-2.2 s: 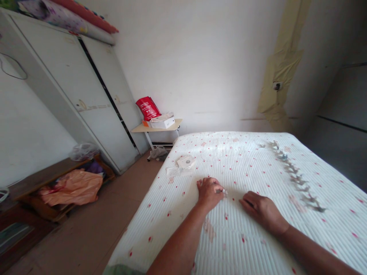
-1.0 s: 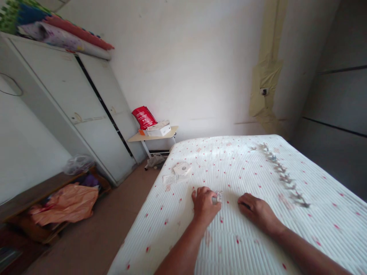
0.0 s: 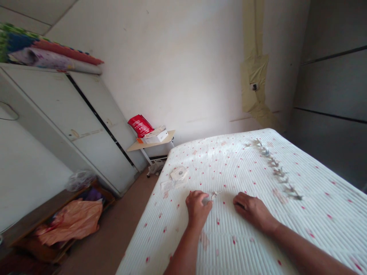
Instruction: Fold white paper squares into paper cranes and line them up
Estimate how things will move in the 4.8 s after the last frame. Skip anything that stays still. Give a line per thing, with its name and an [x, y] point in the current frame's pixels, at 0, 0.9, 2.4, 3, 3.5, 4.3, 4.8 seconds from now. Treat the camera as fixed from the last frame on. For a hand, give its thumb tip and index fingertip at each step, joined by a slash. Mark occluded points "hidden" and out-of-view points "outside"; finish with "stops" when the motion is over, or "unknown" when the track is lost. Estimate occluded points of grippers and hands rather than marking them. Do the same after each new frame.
small folded paper crane: [213, 196] [215, 195] [235, 177] [233, 178] [238, 164] [250, 148] [250, 148]
small grey paper piece: [206, 200] [210, 196] [227, 180] [209, 183] stops
left hand: [209, 202]/[209, 197] [213, 197]/[213, 196] [229, 183]/[228, 178] [210, 185]/[213, 183] stops
right hand: [238, 204]/[237, 210] [239, 205]/[237, 210] [239, 178]/[239, 178] [235, 176]/[238, 178] [241, 164]/[243, 169] [252, 147]/[254, 150] [251, 147]/[253, 150]

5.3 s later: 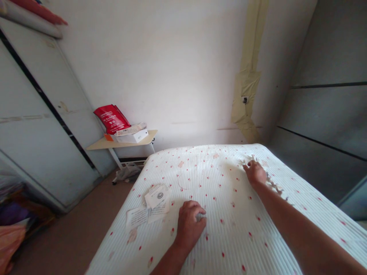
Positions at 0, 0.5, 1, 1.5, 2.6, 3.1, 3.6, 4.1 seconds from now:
small grey paper piece: [200, 216] [198, 218] [188, 239] [187, 236] hidden hidden hidden hidden
left hand: [201, 219]/[206, 216] [199, 218]/[204, 219] [191, 236]/[196, 237] [190, 233]/[196, 235] unknown
right hand: [244, 165]/[246, 167] [209, 217]/[211, 220] [209, 216]/[211, 218] [209, 216]/[211, 217] [210, 215]/[212, 218] stops

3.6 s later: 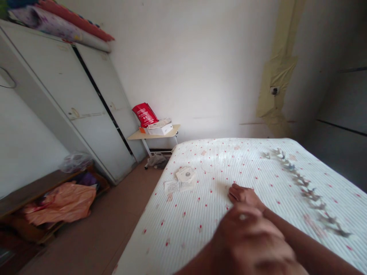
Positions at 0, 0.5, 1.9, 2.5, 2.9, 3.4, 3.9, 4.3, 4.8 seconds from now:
white paper square: [186, 175] [186, 175] [186, 175] [186, 175] [186, 175] [187, 174] [187, 174] [188, 174] [202, 182]
left hand: [244, 230]/[246, 233] [188, 182]/[186, 174] [184, 178]/[185, 178] [184, 178]/[184, 180] [184, 178]/[184, 178] [183, 177]/[183, 178] [183, 175]/[182, 177] [184, 176]/[182, 179] [196, 180]/[196, 182]

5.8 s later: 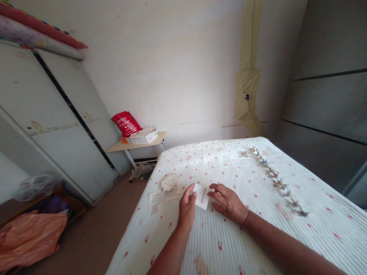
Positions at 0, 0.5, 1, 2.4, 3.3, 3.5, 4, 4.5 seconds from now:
white paper square: [201, 196] [209, 200] [212, 200] [210, 195] stops
left hand: [195, 192]/[194, 185] [201, 201]/[205, 196] [204, 211]/[209, 207] [203, 209]/[208, 203] [204, 209]/[207, 208] [205, 210]/[207, 208] [204, 209]/[207, 208] [205, 208]/[207, 205]
right hand: [214, 203]/[208, 196] [216, 203]/[218, 206] [219, 202]/[220, 207] [217, 194]/[218, 195] [218, 194]/[218, 194] [220, 193]/[219, 195] [217, 195]/[218, 196] [212, 200]/[216, 193]

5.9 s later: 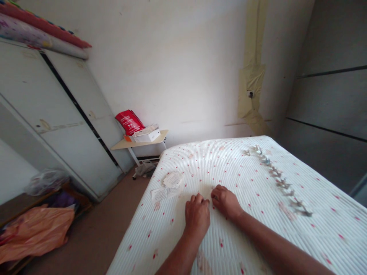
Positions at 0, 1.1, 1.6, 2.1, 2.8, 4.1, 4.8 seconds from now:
left hand: [206, 206]/[209, 205] [203, 198]/[204, 198] [199, 201]/[203, 199] [203, 198]/[203, 198] [206, 199]/[204, 199] [206, 201]/[207, 197] [208, 201]/[209, 202]

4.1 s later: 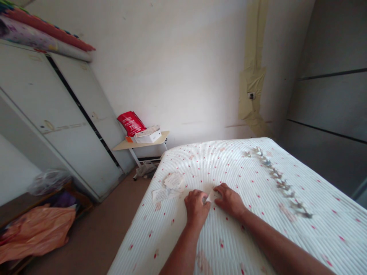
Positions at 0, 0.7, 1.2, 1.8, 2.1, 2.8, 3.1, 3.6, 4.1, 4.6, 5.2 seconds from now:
left hand: [207, 202]/[207, 198] [208, 202]/[209, 203] [209, 203]/[212, 204] [208, 201]/[211, 199] [203, 202]/[208, 193] [206, 205]/[214, 198] stops
right hand: [219, 199]/[214, 191] [217, 198]/[213, 199] unknown

